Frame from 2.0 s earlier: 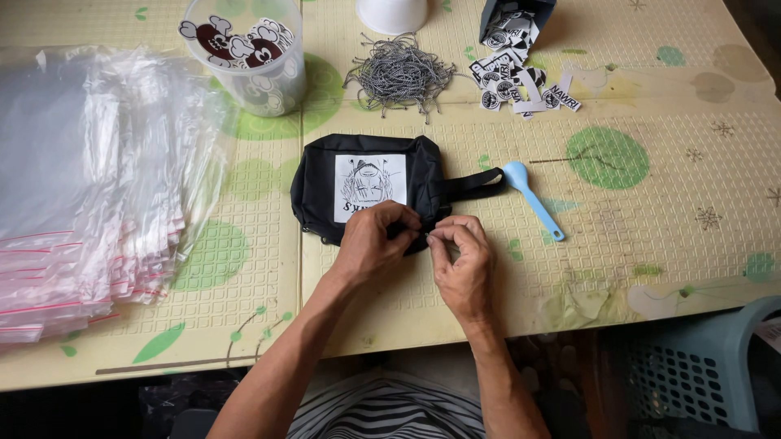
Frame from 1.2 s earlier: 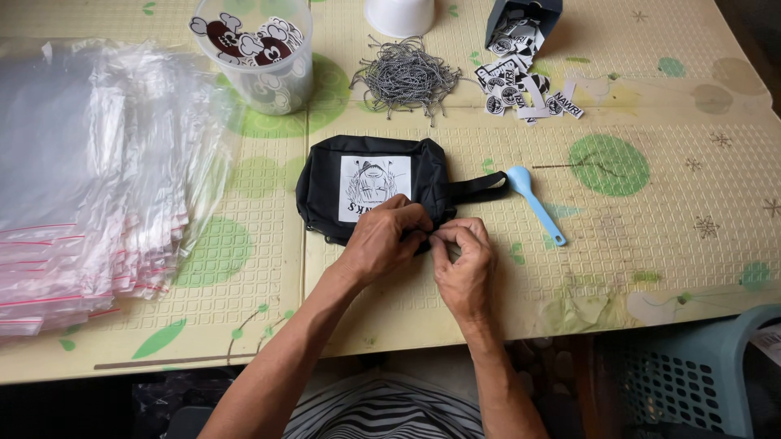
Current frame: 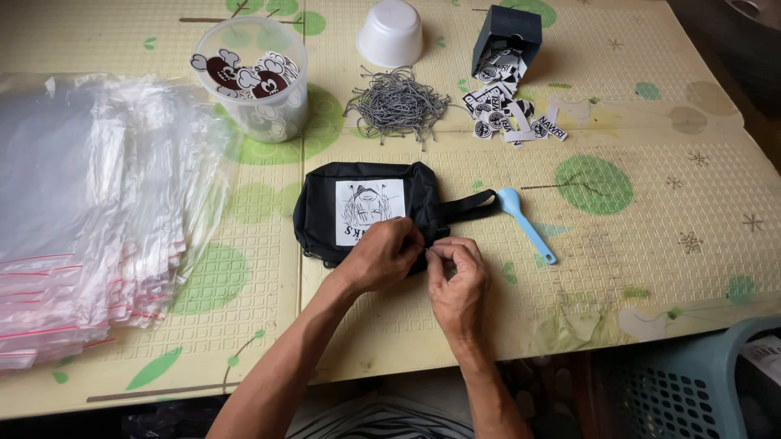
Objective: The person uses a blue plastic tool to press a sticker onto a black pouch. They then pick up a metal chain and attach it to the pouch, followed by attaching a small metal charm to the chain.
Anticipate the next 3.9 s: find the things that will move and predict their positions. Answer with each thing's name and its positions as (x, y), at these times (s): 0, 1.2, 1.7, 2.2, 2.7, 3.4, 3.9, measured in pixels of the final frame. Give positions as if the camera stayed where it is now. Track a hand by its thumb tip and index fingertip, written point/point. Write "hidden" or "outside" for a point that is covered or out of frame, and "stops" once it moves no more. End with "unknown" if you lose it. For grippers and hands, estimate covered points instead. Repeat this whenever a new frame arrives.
left hand: (415, 249)/(417, 248) (417, 253)/(422, 250) (414, 253)/(415, 249) (413, 255)/(410, 251) (412, 253)/(410, 248) (411, 243)/(412, 232) (413, 245)/(405, 228)

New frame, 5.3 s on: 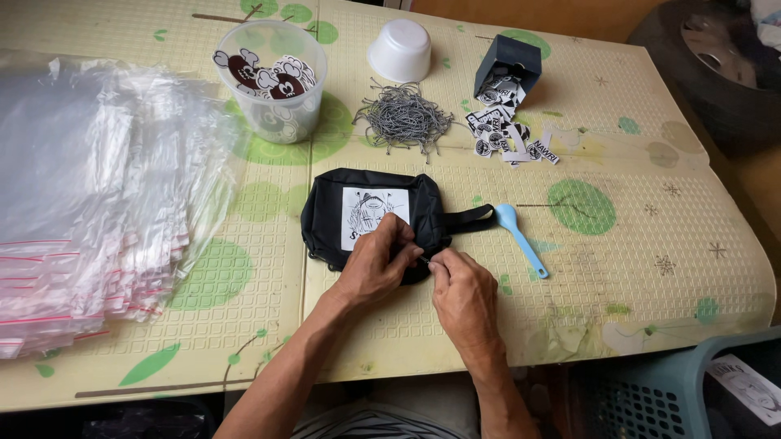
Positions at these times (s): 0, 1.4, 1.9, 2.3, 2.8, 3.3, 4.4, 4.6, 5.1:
brown and white cartoon charm tag: (287, 85) (287, 85) (287, 85) (287, 85) (287, 85) (287, 85) (288, 81) (293, 54) (401, 249)
left hand: (416, 252)/(411, 241) (414, 246)/(405, 243) (415, 255)/(409, 234) (416, 250)/(416, 244) (399, 234)/(402, 228) (415, 247)/(412, 233) (270, 81)/(265, 50) (276, 55)/(248, 27) (413, 281)/(396, 237)
right hand: (433, 262)/(433, 265) (423, 253)/(420, 254) (425, 253)/(425, 255) (425, 253)/(423, 257) (424, 251)/(424, 256) (425, 252)/(425, 256) (425, 253)/(427, 260) (423, 254)/(425, 259) (429, 252)/(424, 251)

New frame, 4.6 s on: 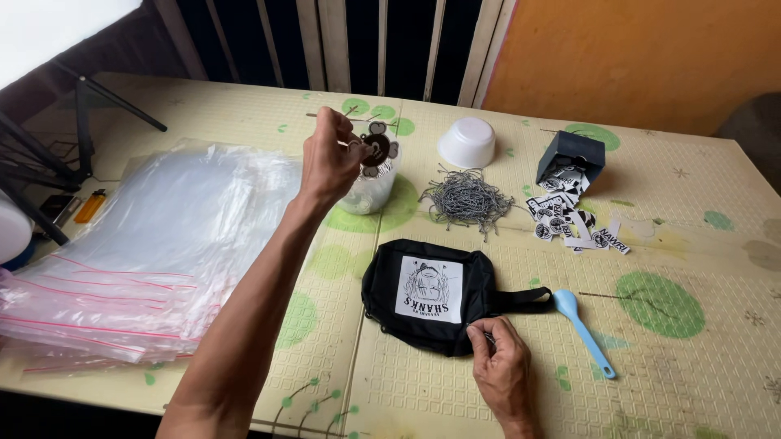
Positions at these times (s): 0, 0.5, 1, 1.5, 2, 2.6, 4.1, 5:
brown and white cartoon charm tag: (376, 149) (451, 319) (462, 291) (447, 308) (460, 311) (466, 316) stops
small metal ball chain: (489, 339) (488, 335) (490, 334) (489, 335) (490, 332) (481, 324) (477, 321) hidden
left hand: (364, 149)/(346, 131) (457, 353)/(446, 308) (450, 292)/(436, 311) (454, 316)/(444, 310) (452, 315)/(463, 310) (454, 321)/(464, 322) (462, 320)/(464, 297) (473, 333)/(471, 325)

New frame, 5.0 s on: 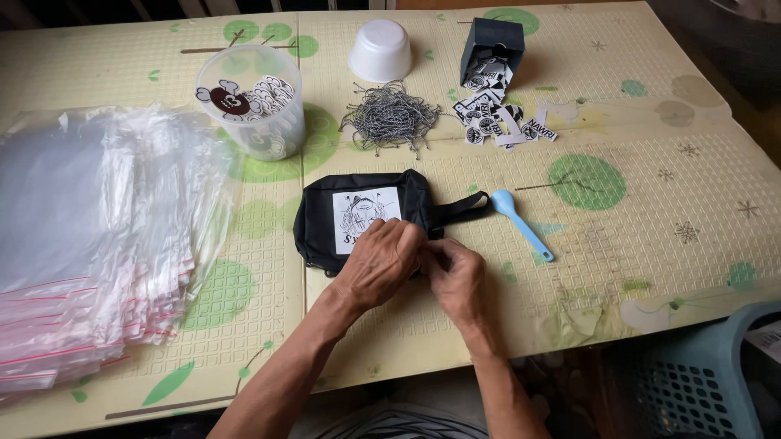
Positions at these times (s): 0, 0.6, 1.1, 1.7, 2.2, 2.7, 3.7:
left hand: (417, 254)/(413, 247) (415, 273)/(420, 255) (420, 262)/(423, 256) (419, 254)/(420, 253) stops
right hand: (421, 251)/(417, 250) (426, 252)/(419, 256) (433, 253)/(428, 257) (454, 246)/(450, 240) (437, 260)/(437, 255) (431, 266)/(424, 254) (424, 253)/(422, 247)

